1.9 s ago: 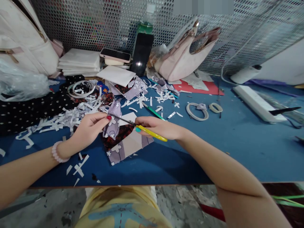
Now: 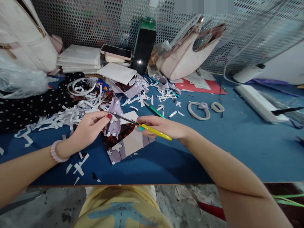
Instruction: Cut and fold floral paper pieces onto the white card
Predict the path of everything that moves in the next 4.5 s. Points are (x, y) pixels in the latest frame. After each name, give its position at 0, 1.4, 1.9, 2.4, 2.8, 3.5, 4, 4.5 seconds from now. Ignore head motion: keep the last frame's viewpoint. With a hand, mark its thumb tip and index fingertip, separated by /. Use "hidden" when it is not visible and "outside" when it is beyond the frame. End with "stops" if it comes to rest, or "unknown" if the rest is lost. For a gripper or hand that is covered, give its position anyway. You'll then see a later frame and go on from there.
yellow and red handled scissors: (142, 125) (141, 127) (144, 116) (137, 119) (132, 125) (140, 123) (138, 128) (138, 127)
purple floral paper piece: (114, 120) (111, 121) (111, 120) (125, 124) (121, 142) (125, 140) (130, 144) (126, 142)
left hand: (110, 118)/(103, 129) (110, 116)/(106, 125) (108, 117)/(105, 126) (116, 132)/(126, 132) (121, 130)/(120, 119) (113, 127)/(113, 127) (118, 133)/(120, 136) (112, 128)/(114, 138)
right hand: (136, 134)/(143, 131) (135, 132)/(143, 130) (140, 127)/(142, 123) (123, 137)/(132, 129) (123, 144)/(130, 135) (128, 138)/(137, 130) (128, 143)/(136, 135) (128, 141)/(139, 133)

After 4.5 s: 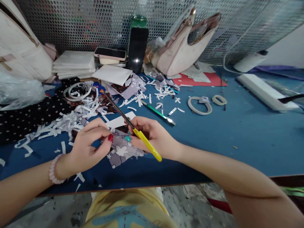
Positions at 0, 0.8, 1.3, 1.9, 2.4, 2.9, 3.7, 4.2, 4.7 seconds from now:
yellow and red handled scissors: (134, 130) (131, 126) (132, 127) (139, 122) (139, 126) (142, 131) stops
purple floral paper piece: (123, 146) (121, 153) (123, 149) (126, 142) (124, 135) (112, 125) (110, 119) stops
left hand: (108, 133)/(110, 143) (114, 140)/(117, 150) (116, 147)/(119, 157) (114, 135)/(117, 143) (118, 138)/(120, 141) (105, 122)/(106, 131) (102, 121)/(102, 131) (102, 120)/(99, 132) (102, 120)/(100, 133)
right hand: (125, 145)/(136, 136) (118, 143)/(127, 133) (126, 140)/(131, 132) (120, 135)/(137, 126) (122, 139)/(137, 130) (138, 139)/(146, 132) (135, 137)/(147, 133) (134, 138)/(143, 134) (135, 138)/(143, 134)

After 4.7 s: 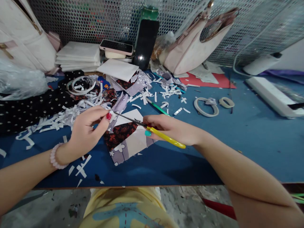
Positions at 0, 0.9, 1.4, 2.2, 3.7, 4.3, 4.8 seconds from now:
purple floral paper piece: (117, 113) (119, 117) (116, 116) (114, 117) (114, 115) (115, 116) (113, 118)
left hand: (107, 116)/(104, 129) (108, 117)/(103, 130) (108, 117)/(105, 130) (110, 117)/(113, 117) (109, 116)/(113, 118) (109, 117)/(113, 119) (109, 115)/(109, 123)
right hand: (141, 136)/(148, 132) (140, 134)/(143, 134) (139, 128)/(143, 135) (142, 133)/(147, 135) (147, 134)/(153, 133) (144, 135)/(149, 136) (144, 134)/(148, 135)

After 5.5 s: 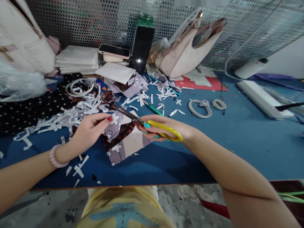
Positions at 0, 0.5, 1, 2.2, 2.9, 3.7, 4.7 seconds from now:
yellow and red handled scissors: (147, 124) (144, 127) (142, 127) (143, 128) (143, 129) (149, 112) (143, 127)
purple floral paper piece: (115, 124) (113, 118) (112, 118) (111, 120) (113, 120) (120, 127) (112, 118)
left hand: (113, 121)/(115, 124) (110, 119)/(112, 119) (109, 118)/(110, 124) (106, 115)/(96, 128) (106, 118)/(98, 129) (114, 125)/(106, 137) (107, 118)/(113, 119)
right hand: (143, 127)/(148, 129) (139, 135)/(148, 134) (137, 134)/(146, 134) (136, 135)/(147, 133) (137, 136)/(145, 134) (145, 117)/(147, 121) (136, 134)/(145, 133)

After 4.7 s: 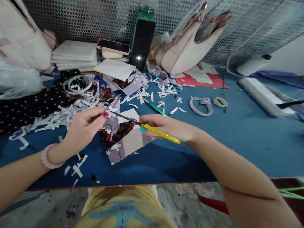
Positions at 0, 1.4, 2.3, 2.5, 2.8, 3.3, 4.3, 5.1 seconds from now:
left hand: (106, 116)/(112, 118) (106, 115)/(100, 128) (103, 113)/(95, 126) (104, 114)/(98, 126) (103, 114)/(98, 126) (104, 114)/(98, 126) (104, 116)/(102, 127) (104, 114)/(98, 128)

